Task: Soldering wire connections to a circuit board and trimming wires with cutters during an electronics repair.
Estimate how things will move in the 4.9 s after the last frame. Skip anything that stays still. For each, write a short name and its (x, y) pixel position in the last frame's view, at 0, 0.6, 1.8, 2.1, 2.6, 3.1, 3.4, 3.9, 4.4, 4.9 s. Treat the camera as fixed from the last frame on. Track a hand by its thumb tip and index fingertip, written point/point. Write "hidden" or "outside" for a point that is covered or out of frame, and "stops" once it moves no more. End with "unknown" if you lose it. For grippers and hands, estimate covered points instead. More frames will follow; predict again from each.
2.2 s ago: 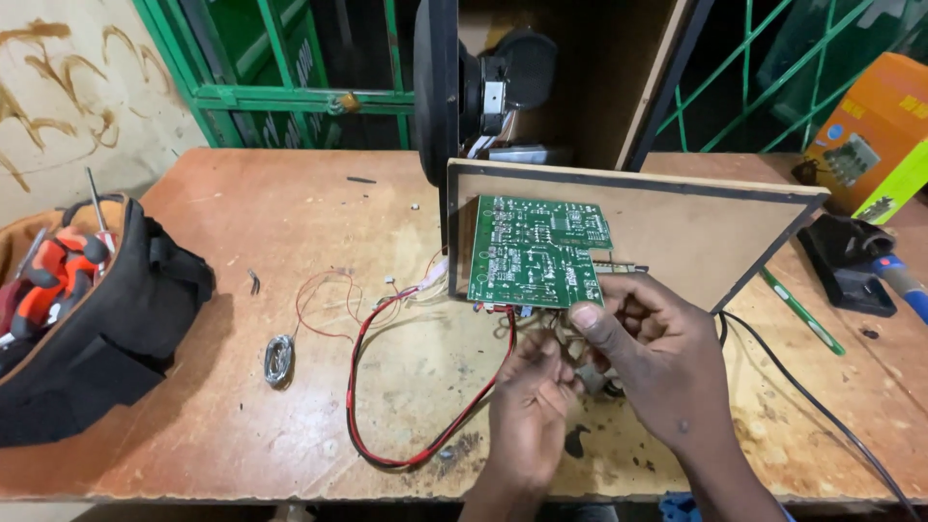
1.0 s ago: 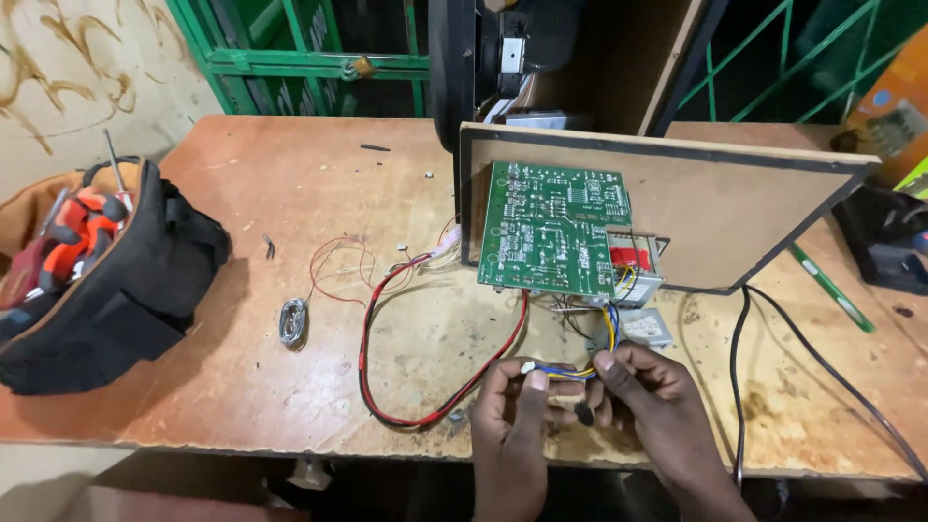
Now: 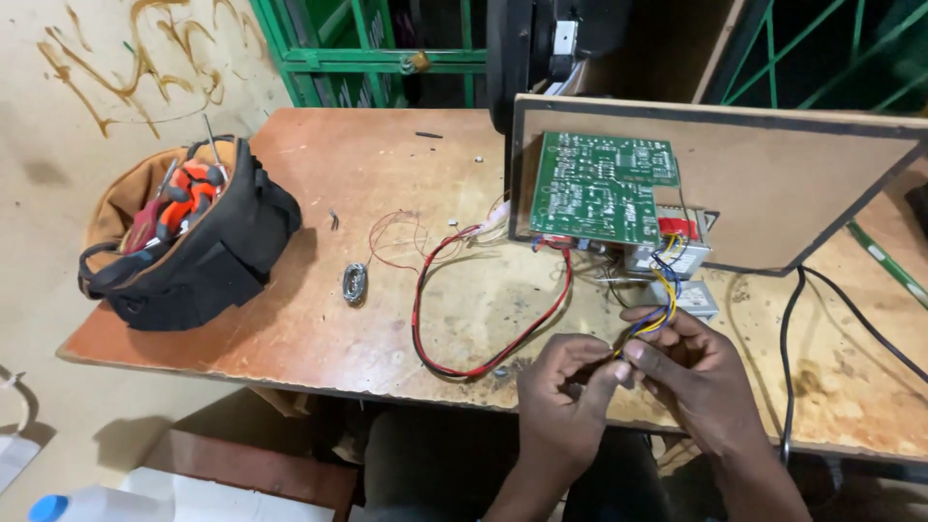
red and black cable: (461, 376) (461, 376) (461, 376) (461, 376) (461, 376) (458, 385) (486, 414) (636, 425) (648, 431) (646, 426)
left hand: (622, 363)/(608, 355) (610, 369)/(612, 353) (450, 254)/(463, 243) (460, 234)/(462, 233) (465, 247)/(468, 216) (439, 246)/(447, 245) (483, 246)/(481, 258) (609, 357)/(613, 363) (594, 346)/(592, 362) (601, 350)/(592, 359)
right hand: (629, 349)/(626, 318) (641, 341)/(632, 315) (629, 368)/(631, 321) (622, 367)/(628, 324) (621, 367)/(634, 324) (631, 369)/(637, 328) (637, 344)/(631, 321) (634, 337)/(626, 310) (610, 346)/(624, 312) (615, 359)/(650, 318)

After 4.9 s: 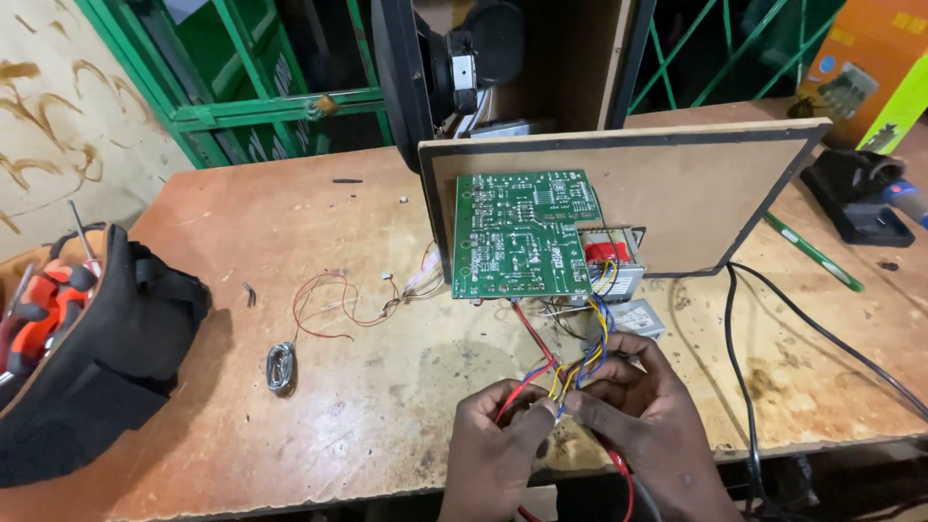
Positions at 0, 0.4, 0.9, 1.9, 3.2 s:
yellow, blue and black wire bundle with white connector: (590, 355) (589, 351) (578, 352) (565, 340) (576, 346)
red and black cable: (621, 467) (622, 467) (528, 393) (524, 372) (579, 429)
left hand: (559, 399)/(551, 411) (558, 408)/(561, 412) (559, 400)/(556, 409) (532, 370)/(556, 384) (503, 353)/(521, 366)
right hand: (575, 402)/(602, 349) (573, 396)/(595, 365) (565, 393)/(572, 393) (561, 360)/(556, 344) (558, 368)/(536, 363)

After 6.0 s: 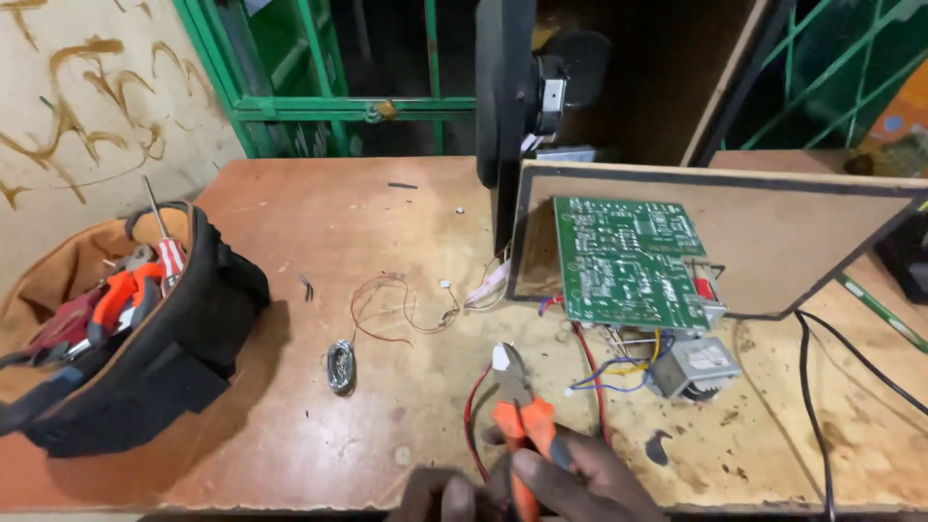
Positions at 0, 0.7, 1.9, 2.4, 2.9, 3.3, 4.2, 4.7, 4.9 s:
yellow, blue and black wire bundle with white connector: (616, 371) (646, 384) (651, 379) (657, 377) (651, 375) (648, 377) (641, 371) stops
small orange-handled side cutters: (523, 418) (703, 480) (702, 471) (689, 453) (666, 460) (677, 459) (669, 455) stops
left hand: (464, 471)/(478, 511) (589, 412)/(597, 400) (609, 418)/(613, 399) (623, 414)/(622, 396) (617, 414)/(618, 396) (615, 417)/(616, 399) (605, 417)/(606, 403) stops
right hand: (520, 453)/(505, 468) outside/(676, 487) outside/(671, 477) (712, 484)/(668, 457) (666, 497)/(644, 484) (672, 499)/(660, 474) (649, 481)/(671, 482) (648, 483)/(677, 483) (649, 474)/(665, 475)

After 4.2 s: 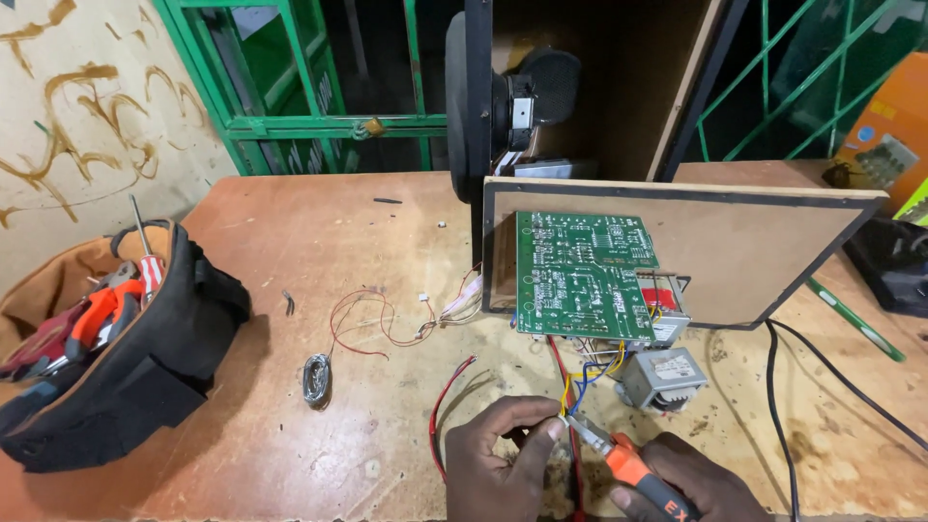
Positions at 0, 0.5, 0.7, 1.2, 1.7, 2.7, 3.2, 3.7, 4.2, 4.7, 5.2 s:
yellow, blue and black wire bundle with white connector: (590, 377) (586, 378) (589, 375) (590, 376) (593, 374) (593, 374) (593, 374) (593, 374) (593, 374) (634, 357) (646, 377)
red and black cable: (435, 442) (435, 442) (435, 442) (435, 442) (435, 442) (435, 442) (435, 442) (435, 442) (428, 443) (413, 457) (413, 457)
small orange-handled side cutters: (625, 461) (626, 462) (622, 457) (622, 456) (612, 475) (316, 324) (359, 306) (373, 313) stops
large orange-handled combination pliers: (104, 313) (104, 313) (104, 313) (104, 313) (104, 313) hidden hidden (129, 263) (564, 459) (688, 403) (702, 407)
left hand: (555, 422)/(559, 409) (555, 421)/(559, 411) (552, 417)/(555, 409) (555, 421)/(555, 409) (528, 415)/(537, 408) (95, 302)/(93, 293) (161, 260)/(127, 258) (35, 331)/(77, 324) (476, 505)/outside (592, 413)/(603, 385) (597, 415)/(608, 406)
right hand: (612, 489)/(634, 489) (613, 490)/(641, 491) (611, 480)/(627, 482) (613, 483)/(627, 482) (604, 515)/(626, 515) (309, 354)/(330, 359) (352, 328)/(362, 306) (286, 420)/(322, 336) (521, 453)/(514, 475) (654, 384)/(632, 369) (652, 384)/(650, 402)

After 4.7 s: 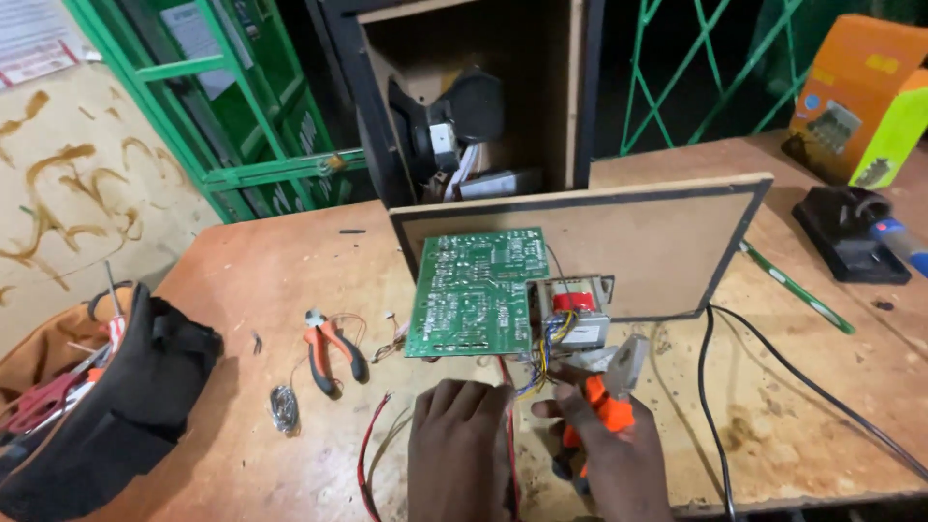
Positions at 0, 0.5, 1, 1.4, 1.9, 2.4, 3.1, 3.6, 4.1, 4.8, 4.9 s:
yellow, blue and black wire bundle with white connector: (542, 362) (556, 381) (546, 398) (541, 402) (526, 390) (523, 399) (527, 406) (526, 401) (537, 410) (542, 414) (524, 412)
large orange-handled combination pliers: (605, 402) (612, 405) (609, 410) (614, 414) (599, 412) (597, 412) (590, 420) (595, 418) (591, 417) (560, 432) (564, 432)
left hand: (505, 422)/(513, 393) (498, 425)/(517, 413) (507, 442)/(520, 435) (529, 474)/(545, 468) (527, 481)/(546, 473) (487, 428)/(484, 412) (475, 401)/(479, 421) (459, 390)/(467, 425) (493, 434)/(479, 471) (507, 440)/(500, 483) (484, 448)/(469, 502)
right hand: (563, 387)/(550, 373) (566, 387)/(566, 404) (569, 392)/(566, 396) (578, 396)/(572, 387) (556, 396)/(562, 388) (561, 389)/(564, 383) (550, 405)/(557, 389) (559, 401)/(562, 386) (574, 385)/(558, 393) (543, 384)/(543, 386) (554, 387)/(545, 397)

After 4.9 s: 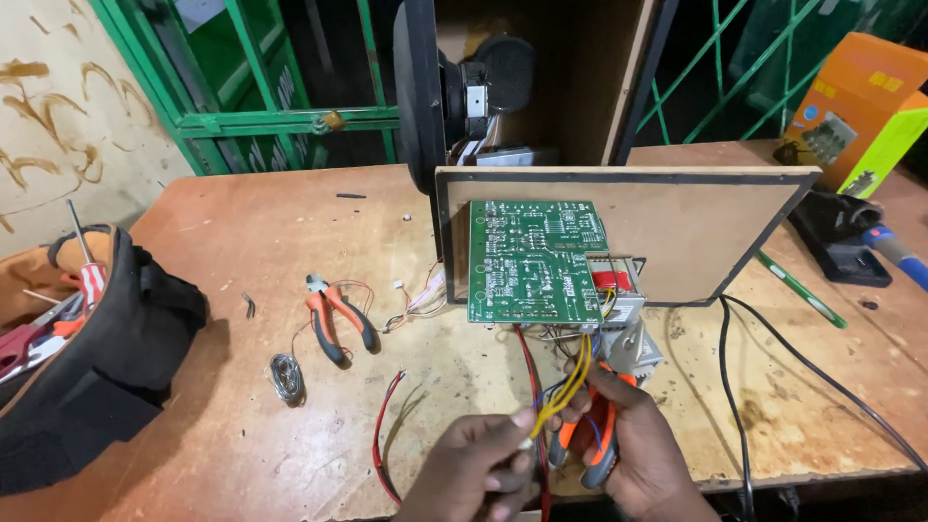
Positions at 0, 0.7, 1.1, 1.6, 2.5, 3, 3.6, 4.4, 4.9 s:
yellow, blue and black wire bundle with white connector: (568, 384) (557, 342) (586, 354) (611, 361) (645, 360) (639, 352) (616, 350) stops
large orange-handled combination pliers: (602, 406) (673, 406) (645, 417) (664, 425) (731, 392) (712, 400) (694, 416) (693, 405) (680, 409)
left hand: (533, 418)/(517, 471) (464, 341)/(458, 383) (576, 374)/(582, 384) (581, 417)/(641, 381) (657, 377)/(645, 379) (650, 358)/(649, 350) (634, 348)/(636, 352) (635, 355)/(636, 347) (636, 356)/(638, 359)
right hand: (586, 363)/(575, 373) (645, 373)/(642, 396) (604, 391)/(602, 416) (616, 405)/(615, 443) (681, 369)/(670, 362) (736, 379)/(673, 399) (702, 427)/(717, 459) (673, 408)/(666, 394) (660, 416)/(649, 401)

